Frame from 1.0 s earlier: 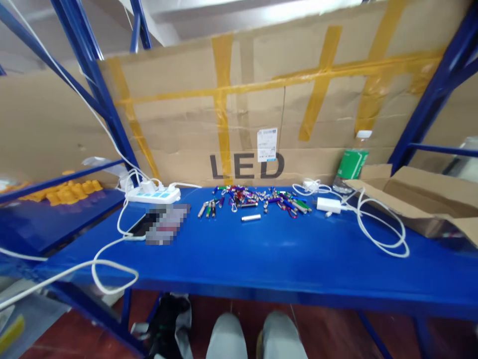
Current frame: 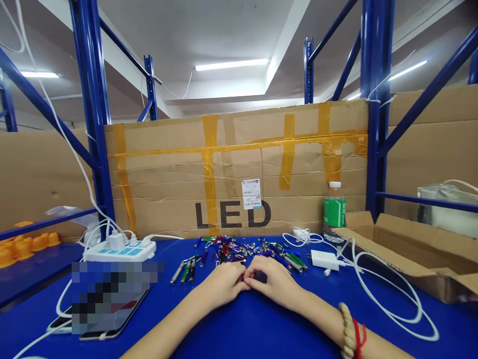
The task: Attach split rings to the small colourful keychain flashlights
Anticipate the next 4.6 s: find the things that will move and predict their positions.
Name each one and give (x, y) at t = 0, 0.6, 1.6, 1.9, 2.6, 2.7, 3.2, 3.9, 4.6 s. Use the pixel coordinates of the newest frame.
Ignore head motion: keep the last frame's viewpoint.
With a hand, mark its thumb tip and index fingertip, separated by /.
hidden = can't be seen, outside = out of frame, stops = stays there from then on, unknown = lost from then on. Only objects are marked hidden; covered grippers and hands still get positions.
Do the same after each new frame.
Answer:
silver keychain flashlight: (239, 270) (239, 257) (247, 265) (249, 268) (248, 267) (248, 267) hidden hidden (246, 269)
left hand: (249, 283)/(245, 284) (241, 261)/(244, 260) (251, 281)/(252, 277) (250, 274)/(252, 271) (253, 273)/(254, 272) (252, 272)/(253, 269) (248, 266)/(246, 265) (249, 269)/(247, 266) (249, 271)/(246, 267)
right hand: (247, 276)/(247, 279) (260, 290)/(262, 279) (261, 283)/(262, 283) (260, 284)/(264, 284) (251, 266)/(254, 270) (250, 268)/(253, 273) (256, 275)/(252, 266) (259, 279)/(255, 274) (253, 277)/(256, 273)

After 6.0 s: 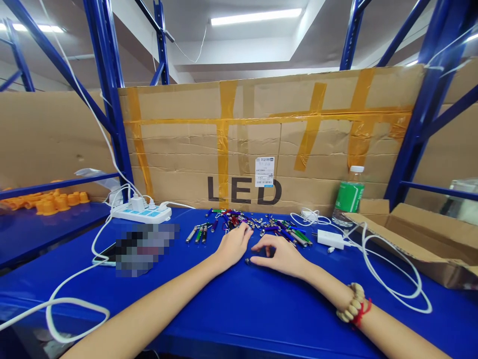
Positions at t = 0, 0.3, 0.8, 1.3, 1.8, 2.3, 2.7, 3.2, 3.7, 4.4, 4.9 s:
silver keychain flashlight: hidden hidden hidden (248, 235) (252, 234) (255, 234) (257, 236) (258, 238) (259, 243) (256, 239) (256, 235)
small metal split ring: (247, 260) hidden hidden hidden (261, 234) (261, 233) (263, 234) (264, 239) (265, 244) hidden hidden
left hand: (250, 231)/(250, 234) (251, 229)/(250, 232) (255, 233)/(254, 236) (254, 232)/(254, 235) (257, 234)/(259, 237) (259, 237)/(264, 236) (261, 239)/(268, 234) (262, 241)/(270, 240) (262, 245)/(267, 247) (261, 241)/(265, 243) (259, 237)/(264, 234)
right hand: (252, 258)/(251, 249) (244, 268)/(242, 262) (256, 251)/(255, 251) (255, 252)/(255, 250) (262, 235)/(261, 234) (263, 233)/(260, 231) (263, 233)/(263, 232) (265, 242)/(264, 242) (265, 245)/(268, 249) (261, 237)/(267, 246) (261, 236)/(264, 236)

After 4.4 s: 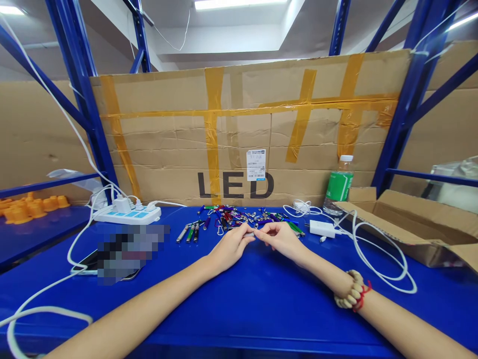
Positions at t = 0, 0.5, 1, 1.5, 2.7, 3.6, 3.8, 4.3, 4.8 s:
small metal split ring: hidden hidden (254, 231) (255, 232) hidden hidden (254, 228) (255, 232) (257, 240)
left hand: (253, 237)/(257, 238) (251, 233)/(256, 229) (252, 233)/(259, 230) (253, 235)/(256, 237) (253, 239)/(258, 240) (251, 234)/(258, 229) (250, 233)/(256, 227) (251, 237)/(260, 232) (254, 243)/(258, 242)
right hand: (253, 233)/(259, 241) (253, 231)/(257, 231) (256, 232)/(257, 235) (255, 235)/(257, 234) (253, 241)/(263, 243) (253, 235)/(260, 238) (254, 232)/(254, 227) (256, 236)/(257, 236) (257, 244)/(261, 246)

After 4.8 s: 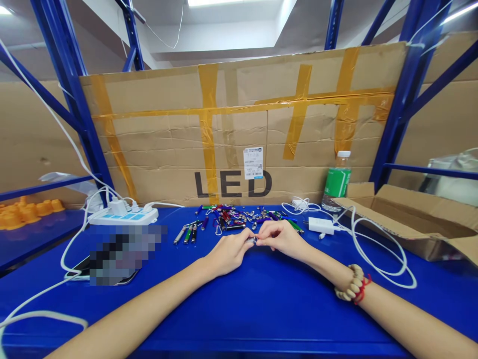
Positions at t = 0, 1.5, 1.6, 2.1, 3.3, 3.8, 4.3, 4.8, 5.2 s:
left hand: (252, 243)/(256, 241) (251, 240)/(252, 241) (251, 239)/(255, 238) (251, 238)/(259, 233) (253, 237)/(255, 242) (253, 245)/(255, 246) (254, 244)/(252, 246) (250, 237)/(255, 229) (250, 236)/(255, 232)
right hand: (255, 243)/(259, 245) (250, 237)/(261, 242) (251, 237)/(260, 241) (251, 233)/(259, 239) (256, 237)/(253, 238) (256, 245)/(258, 247) (248, 241)/(261, 246) (251, 228)/(258, 236) (251, 227)/(257, 230)

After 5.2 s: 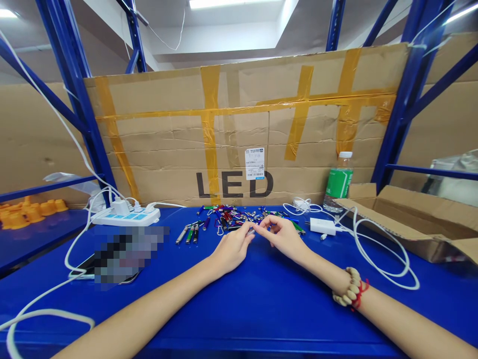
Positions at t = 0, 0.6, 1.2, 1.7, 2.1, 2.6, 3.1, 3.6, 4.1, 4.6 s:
silver keychain flashlight: (250, 231) (252, 236) (254, 241) (252, 237) (252, 236) (249, 232) (249, 232) (254, 241) stops
left hand: (252, 236)/(257, 232) (255, 239)/(258, 240) (256, 245)/(258, 246) (254, 242)/(257, 242) (255, 240)/(263, 235) (252, 235)/(259, 229) (251, 233)/(256, 235) (254, 243)/(263, 240) stops
right hand: (253, 227)/(259, 230) (260, 237)/(257, 236) (260, 245)/(263, 244) (255, 237)/(263, 242) (253, 232)/(264, 242) (253, 231)/(257, 232) (256, 232)/(254, 230) (258, 245)/(263, 245) (257, 243)/(267, 245) (256, 238)/(268, 241)

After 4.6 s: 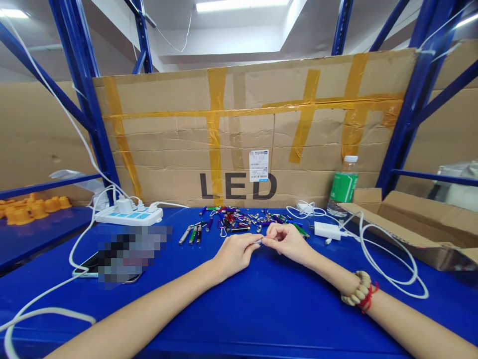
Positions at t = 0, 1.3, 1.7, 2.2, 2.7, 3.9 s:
silver keychain flashlight: (257, 241) (255, 233) (253, 230) (254, 233) stops
left hand: (258, 245)/(268, 240) (256, 237)/(263, 231) (254, 234)/(260, 229) (255, 236)/(263, 231) (255, 237)/(263, 231) (257, 240)/(258, 241)
right hand: (260, 241)/(272, 244) (258, 237)/(264, 241) (260, 232)/(258, 228) (260, 234)/(261, 234) stops

